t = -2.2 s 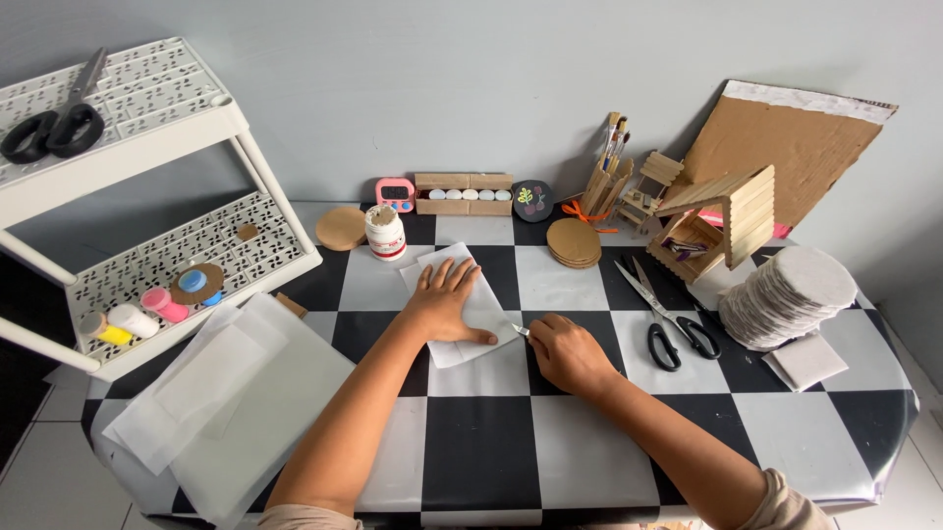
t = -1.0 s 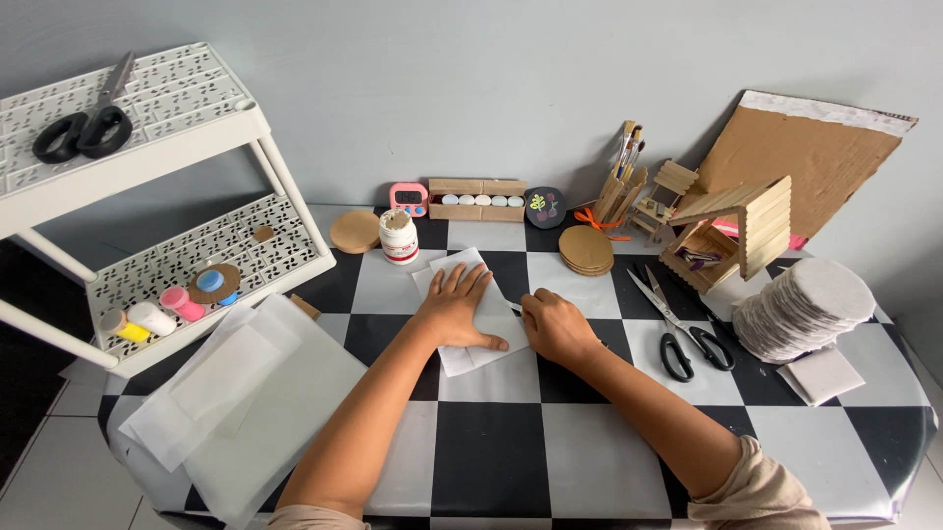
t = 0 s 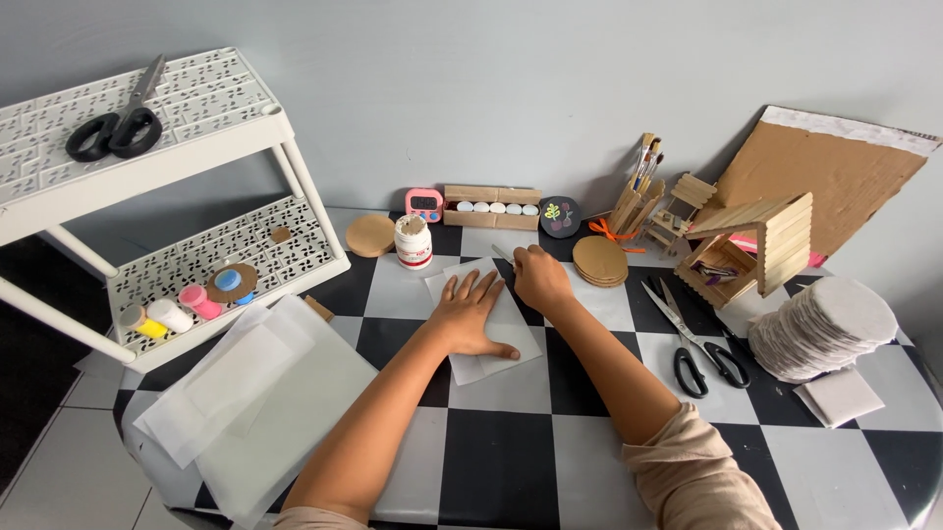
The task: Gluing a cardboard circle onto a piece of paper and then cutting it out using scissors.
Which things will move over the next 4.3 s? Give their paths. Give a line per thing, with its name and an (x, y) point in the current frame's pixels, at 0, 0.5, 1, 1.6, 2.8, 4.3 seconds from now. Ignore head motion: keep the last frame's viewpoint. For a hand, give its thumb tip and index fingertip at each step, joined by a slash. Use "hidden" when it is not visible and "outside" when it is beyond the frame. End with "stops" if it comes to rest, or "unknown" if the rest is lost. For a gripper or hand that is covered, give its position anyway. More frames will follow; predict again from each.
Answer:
yellow utility knife: (510, 259) (627, 289) (689, 323) (709, 342) stops
white paper sheet: (502, 324) (512, 334) (499, 350) (499, 350) (499, 350) (552, 314)
long white paper strip: hidden hidden (503, 288) (497, 295) (250, 359) (239, 381)
plain cardboard circle: (600, 256) (610, 257) (632, 263) stops
left hand: (523, 358)/(502, 283) (530, 361)/(529, 299) (500, 288)/(501, 277) (438, 238)/(468, 235) (221, 378)/(228, 354) (462, 291)/(483, 288)
right hand: (522, 268)/(521, 271) (639, 291)/(634, 284) (667, 298)/(680, 290) (536, 283)/(537, 275) (358, 325)/(341, 325) (588, 308)/(583, 300)

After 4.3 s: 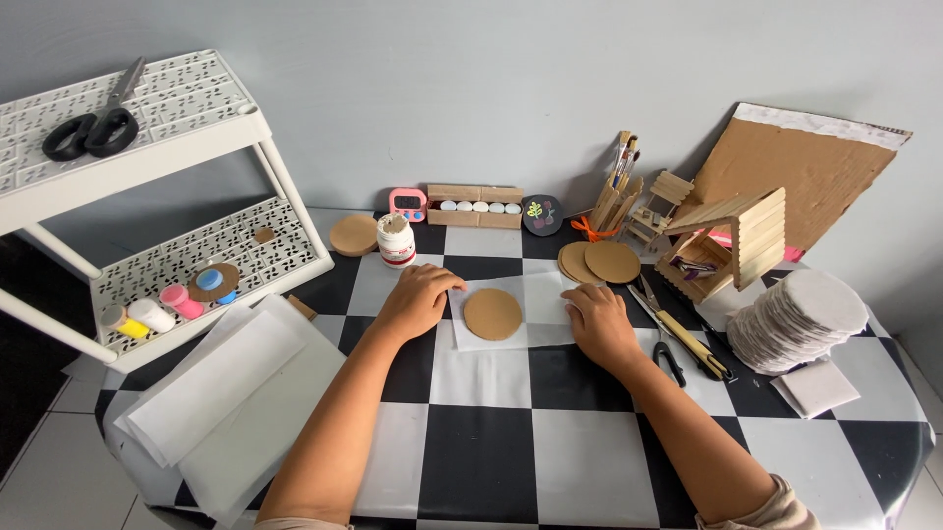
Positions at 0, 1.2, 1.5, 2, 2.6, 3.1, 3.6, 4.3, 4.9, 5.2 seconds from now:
white paper sheet: (530, 312) (533, 306) (535, 305) (514, 308) (501, 315) (506, 315) (507, 315) (509, 315) (512, 314) (518, 313)
left hand: (442, 290)/(463, 288) (478, 323)/(480, 306) (469, 314)/(481, 310) (459, 309)/(477, 312) (458, 309)/(486, 307) (459, 311)/(489, 305) (461, 314)/(492, 305) (461, 318)/(491, 305) (494, 307)/(500, 304) (534, 320)/(518, 292)
right hand: (568, 307)/(564, 299) (559, 312)/(585, 317) (562, 310)/(578, 309) (539, 337)/(530, 307) (527, 346)/(509, 328) (534, 332)/(528, 316) (532, 335)/(530, 317) (533, 335)/(535, 317) (537, 333)/(532, 325) (542, 334)/(536, 330)

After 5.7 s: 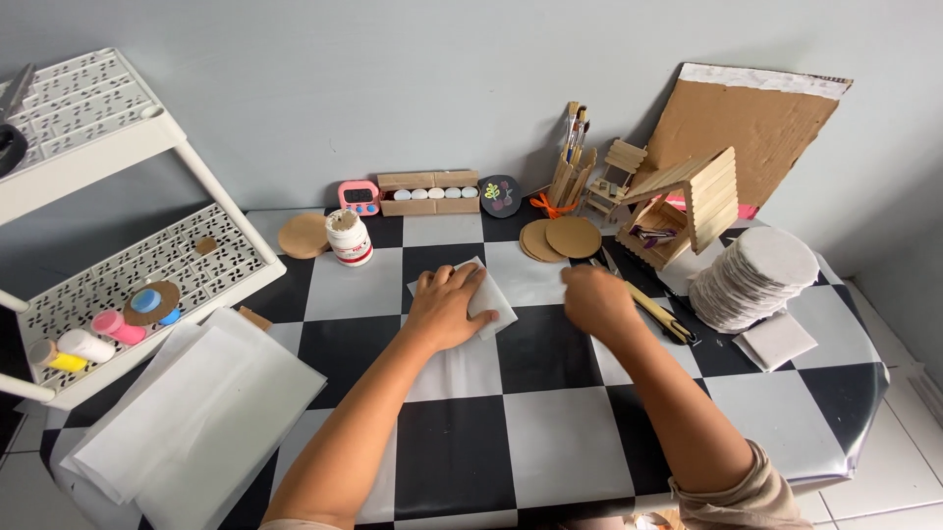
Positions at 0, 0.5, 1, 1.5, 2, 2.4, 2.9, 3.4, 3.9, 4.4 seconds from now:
yellow utility knife: (656, 312) (627, 285) (554, 337) (546, 335) (520, 331) (530, 331) (518, 316) (501, 287) (505, 265) (654, 297)
right hand: (577, 293)/(578, 290) (638, 289)/(637, 293) (567, 348)/(562, 336) (556, 347)/(553, 331) (524, 338)/(532, 337) (540, 330)/(549, 341) (530, 322)/(535, 325) (513, 294)/(517, 291) (515, 274)/(525, 272) (649, 287)/(657, 289)

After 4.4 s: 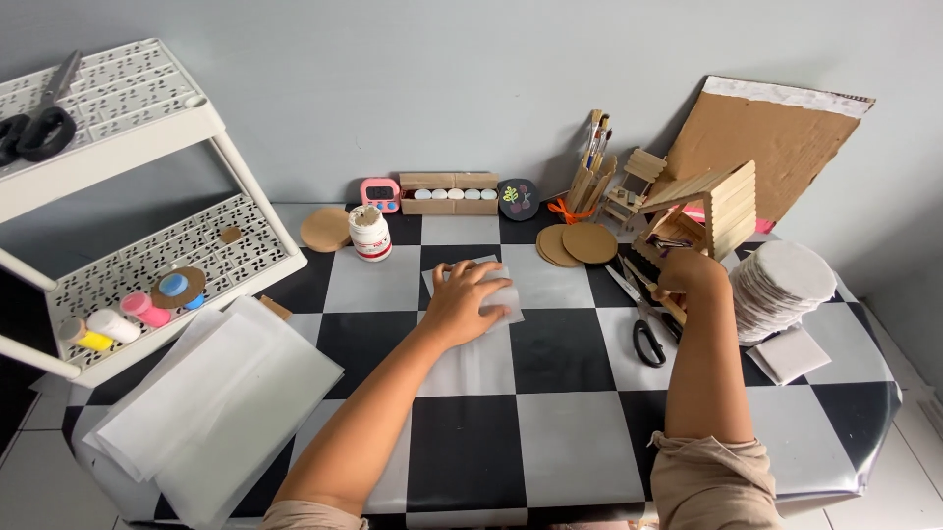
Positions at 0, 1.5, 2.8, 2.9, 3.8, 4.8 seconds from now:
cardboard circle with red patch: hidden (472, 295) (476, 294) (477, 292) hidden (464, 252)
white paper sheet: (494, 299) (483, 321) (469, 323) (470, 322) (501, 278) (513, 281)
small white paper strip: hidden (240, 363) (218, 380) stops
left hand: (506, 310)/(507, 285) (194, 380)/(200, 355) (450, 275)/(446, 276) (453, 267)/(452, 267) (489, 293)/(489, 297) (445, 252)/(438, 247)
right hand: (664, 297)/(672, 299) (286, 333)/(269, 308) (498, 303)/(500, 295) (496, 301)/(498, 292) (515, 290)/(529, 263) (532, 267)/(526, 264)

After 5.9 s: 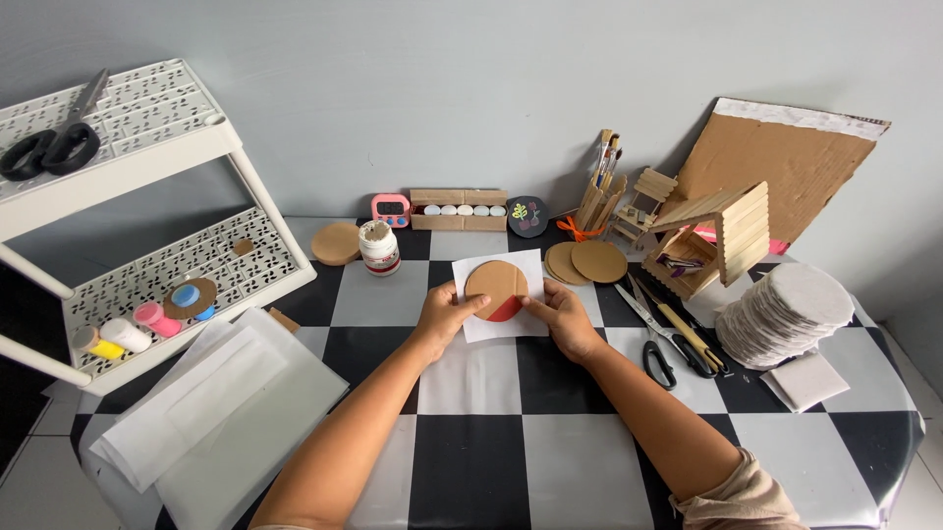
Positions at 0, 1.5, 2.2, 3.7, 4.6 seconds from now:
black-handled scissors: (657, 328) (657, 328) (657, 328) (560, 324) (562, 309)
cardboard circle with red patch: (497, 290) (488, 286) (486, 283) (463, 267) (458, 264)
white paper sheet: (504, 322) (506, 314) (504, 312) (485, 295) (483, 292)
left hand: (497, 297)/(487, 296) (483, 283)/(477, 290) (477, 283)/(474, 289) (454, 266)/(453, 267) (447, 266)/(445, 265)
right hand: (515, 295)/(518, 284) (534, 291)/(529, 285) (652, 306)/(656, 305) (577, 324)/(579, 315) (579, 337)/(566, 300)

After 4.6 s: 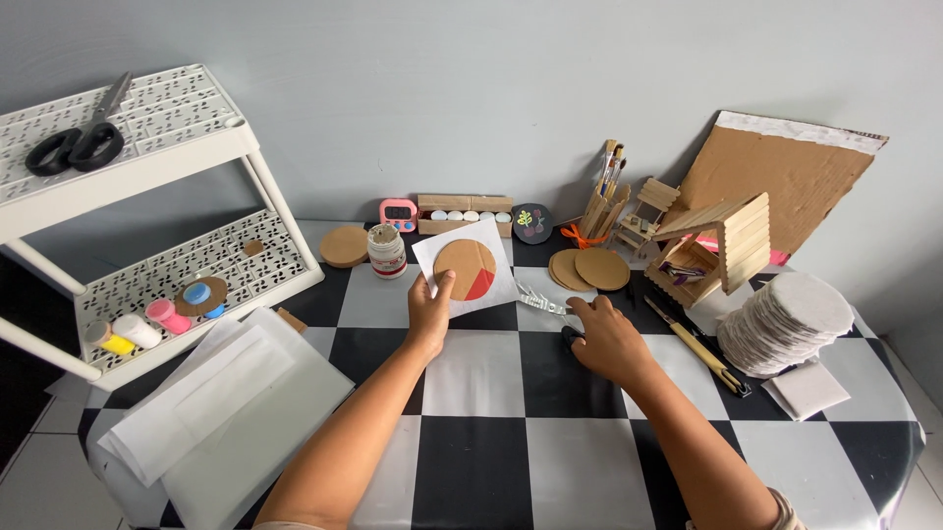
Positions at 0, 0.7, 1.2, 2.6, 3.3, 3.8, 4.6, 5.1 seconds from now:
black-handled scissors: (566, 315) (560, 293) (548, 300) stops
cardboard circle with red patch: (464, 269) (470, 272) (481, 280) (478, 280) (478, 286) (472, 287) (477, 296) (477, 297)
white paper sheet: (488, 297) (492, 300) (498, 312) (496, 314) (491, 325) (486, 325) (490, 334) (491, 336)
left hand: (454, 271)/(451, 270) (459, 271)/(457, 270) (475, 274)/(467, 283) (468, 276)/(465, 277) (470, 281)/(466, 281) (469, 281)/(462, 283) (473, 288)/(466, 290) (475, 288)/(468, 289)
right hand: (583, 344)/(570, 307) (555, 308)/(545, 298) (549, 317)/(538, 304) (550, 326)/(544, 306) (549, 332)/(542, 309) stops

